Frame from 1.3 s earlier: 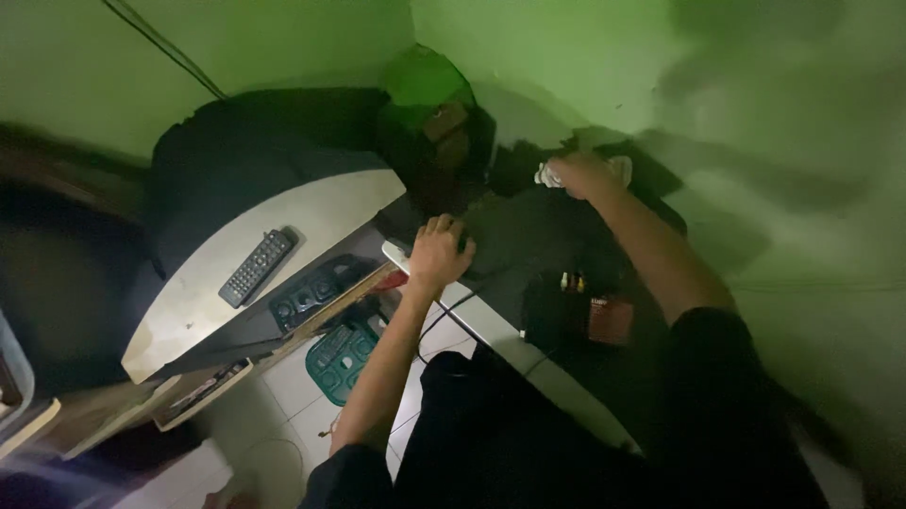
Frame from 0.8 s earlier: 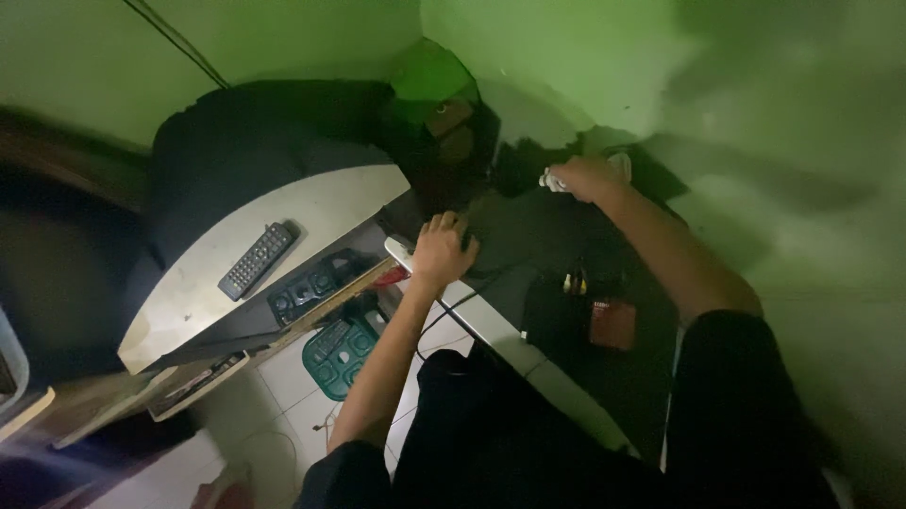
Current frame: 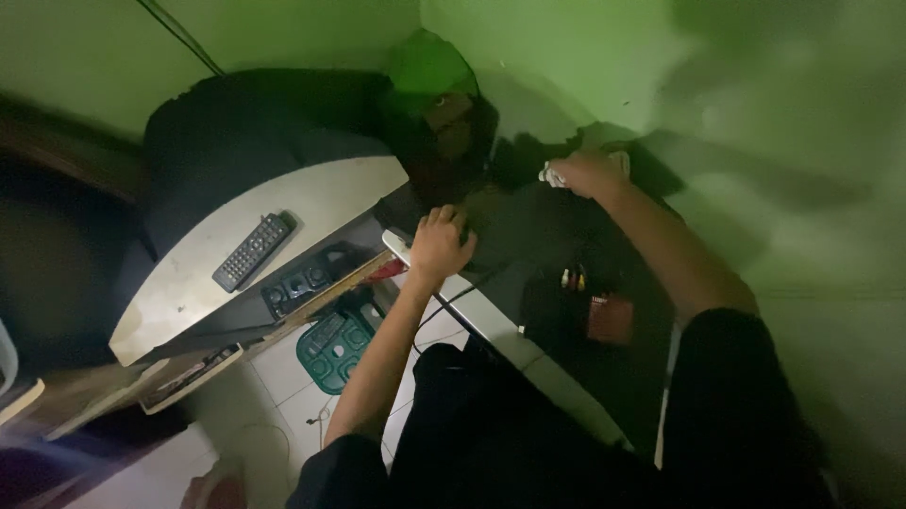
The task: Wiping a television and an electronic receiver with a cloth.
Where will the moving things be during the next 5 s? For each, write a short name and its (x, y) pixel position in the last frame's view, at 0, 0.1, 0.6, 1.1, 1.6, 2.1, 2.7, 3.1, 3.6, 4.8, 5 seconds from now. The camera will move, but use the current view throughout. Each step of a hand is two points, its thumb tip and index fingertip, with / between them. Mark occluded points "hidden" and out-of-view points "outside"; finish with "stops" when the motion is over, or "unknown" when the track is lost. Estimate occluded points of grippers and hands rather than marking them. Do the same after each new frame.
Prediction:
striped cloth: (583, 171) (583, 171) (582, 170) (591, 167) (594, 168) (597, 170) (579, 170) (519, 218) (577, 307) (602, 398) (583, 390)
left hand: (473, 235)/(465, 209) (473, 235)/(464, 210) (472, 233)/(463, 209) (472, 230)/(464, 209) (475, 230)/(466, 211) (476, 233)/(466, 211) (479, 232)/(469, 212) (479, 235)/(472, 212) (476, 242)/(467, 226) (485, 259)/(472, 243) (483, 257)/(471, 242)
right hand: (571, 181)/(561, 179) (570, 182)/(562, 180) (571, 179)/(561, 171) (579, 169)/(576, 161) (574, 182)/(574, 170) (571, 169)/(563, 160) (556, 174)/(556, 173) (509, 215)/(518, 205) (637, 311)/(615, 283) (609, 400)/(630, 401) (576, 402)/(605, 387)

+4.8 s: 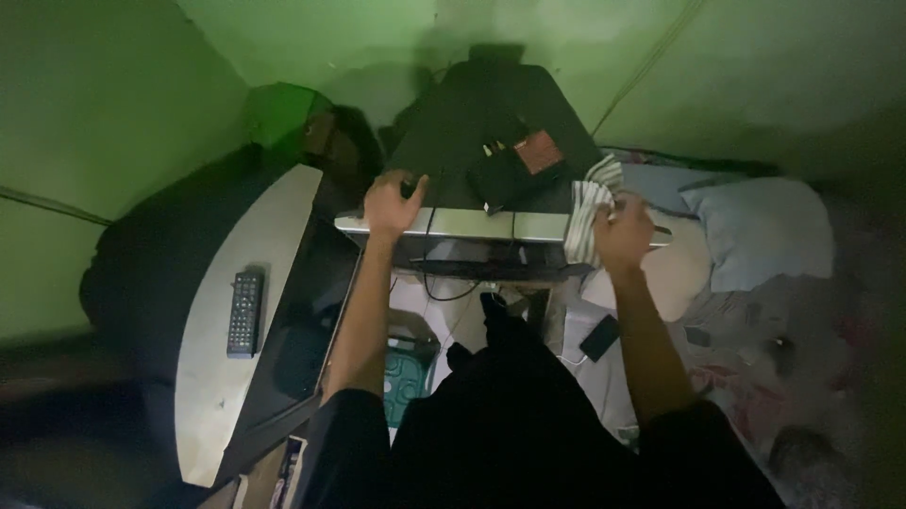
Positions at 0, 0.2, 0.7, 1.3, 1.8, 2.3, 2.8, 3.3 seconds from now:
striped cloth: (592, 212) (571, 212) (593, 214) (610, 226) (609, 220) (616, 220) (632, 235) (645, 244)
left hand: (425, 179)/(409, 180) (424, 180)/(408, 180) (417, 178)/(404, 181) (539, 237)/(539, 220) (590, 268)/(583, 228) (586, 273)/(580, 232) (588, 273)/(585, 229) (586, 267)/(590, 227)
right hand: (597, 208)/(612, 197) (574, 225)/(583, 195) (597, 227)/(608, 200) (607, 230)/(618, 208) (605, 218)/(619, 186) (615, 245)/(625, 213) (637, 220)/(640, 219) (654, 245)/(666, 227)

